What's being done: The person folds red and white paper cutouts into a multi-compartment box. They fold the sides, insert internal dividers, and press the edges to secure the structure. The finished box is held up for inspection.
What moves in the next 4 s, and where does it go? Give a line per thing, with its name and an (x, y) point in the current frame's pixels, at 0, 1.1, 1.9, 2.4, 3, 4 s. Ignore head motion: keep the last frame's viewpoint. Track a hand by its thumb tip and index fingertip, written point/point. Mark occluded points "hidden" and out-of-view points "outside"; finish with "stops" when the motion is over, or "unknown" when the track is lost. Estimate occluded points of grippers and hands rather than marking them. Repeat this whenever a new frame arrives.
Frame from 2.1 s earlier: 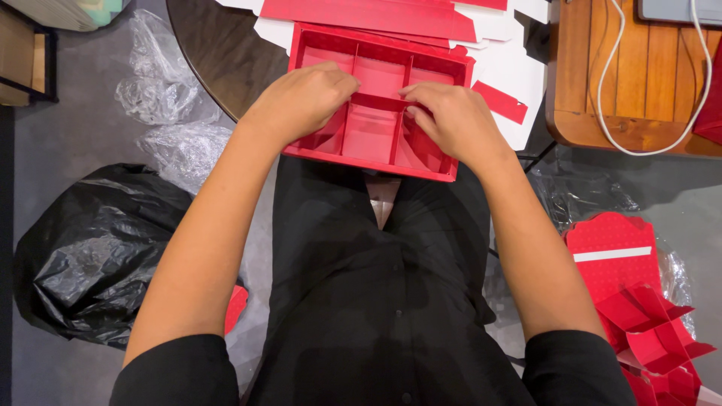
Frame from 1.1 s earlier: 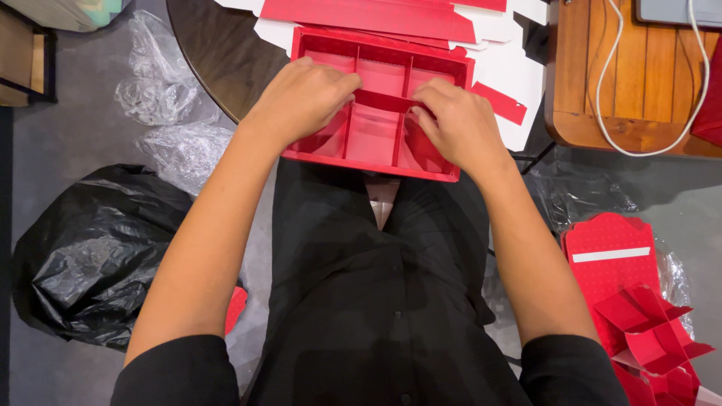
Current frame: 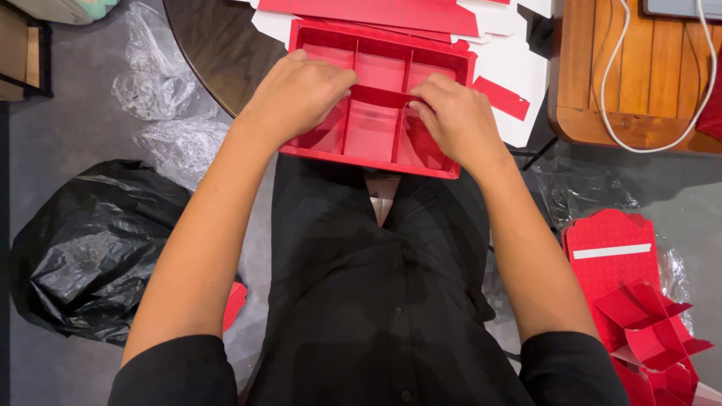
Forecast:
left hand: (359, 88)/(351, 80) (343, 82)/(353, 77) (345, 85)/(345, 72) (326, 82)/(338, 67) (331, 88)/(339, 74) (323, 96)/(329, 85)
right hand: (411, 104)/(416, 94) (410, 105)/(414, 94) (409, 102)/(413, 91) (410, 106)/(412, 93) (405, 106)/(402, 89) (408, 113)/(394, 87)

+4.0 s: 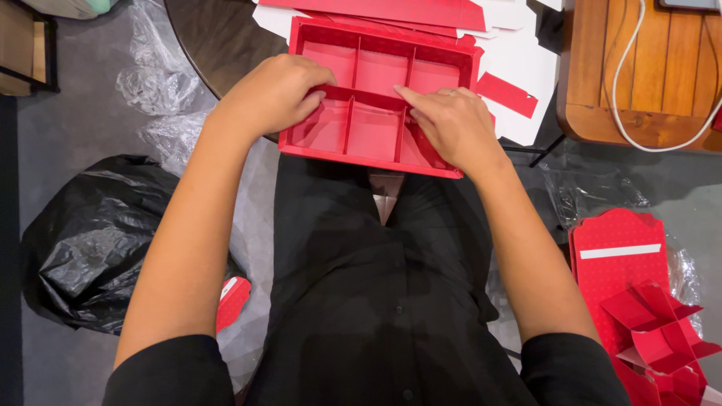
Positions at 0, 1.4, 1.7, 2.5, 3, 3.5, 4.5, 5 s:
left hand: (325, 94)/(330, 83) (331, 94)/(339, 85) (326, 91)/(329, 84) (342, 91)/(341, 87) (344, 91)/(340, 89) (341, 93)/(331, 93) stops
right hand: (412, 111)/(397, 84) (419, 112)/(417, 96) (421, 111)/(419, 97) (416, 105)/(416, 99) (424, 109)/(425, 100) (424, 106)/(424, 100) (401, 123)/(413, 92) (427, 111)/(429, 104)

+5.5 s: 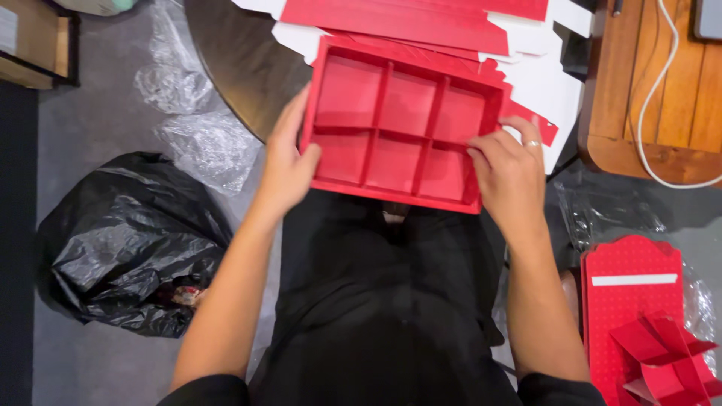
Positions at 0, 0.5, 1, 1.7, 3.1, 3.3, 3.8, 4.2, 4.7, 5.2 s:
red paper box with dividers: (403, 126) (538, 247) (578, 278) (566, 279) (443, 214) (429, 209) (413, 207) (412, 205) (419, 205) (423, 216)
left hand: (314, 146)/(309, 85) (381, 270)/(366, 198) (409, 306)/(394, 235) (409, 306)/(394, 236) (391, 271)/(375, 240) (496, 301)/(525, 268) (510, 240)/(500, 241) (512, 239)/(501, 242) (511, 241)/(500, 245) (523, 275)/(526, 263)
right hand: (473, 151)/(472, 141) (415, 264)/(410, 242) (433, 290)/(428, 280) (430, 288)/(424, 278) (544, 282)/(588, 232) (524, 278)/(569, 231) (507, 269)/(540, 219) (502, 268)/(534, 218) (506, 269)/(539, 225) (510, 288)/(542, 253)

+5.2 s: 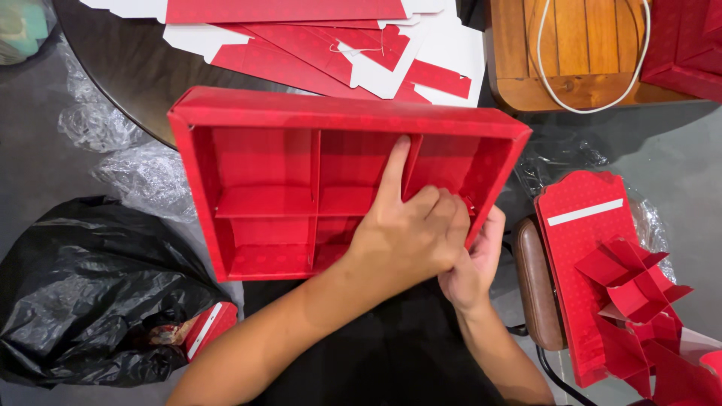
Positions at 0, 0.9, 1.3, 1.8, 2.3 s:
red paper box with dividers: (347, 186) (328, 217) (324, 216) (325, 219) (314, 214)
left hand: (446, 218)/(445, 205) (450, 251)/(444, 218) (442, 246)/(441, 218) (446, 244)/(440, 219) (434, 233)/(428, 213)
right hand: (448, 238)/(472, 198) (451, 248)/(474, 209) (441, 252)/(470, 207) (445, 244)/(460, 210) (433, 255)/(451, 216)

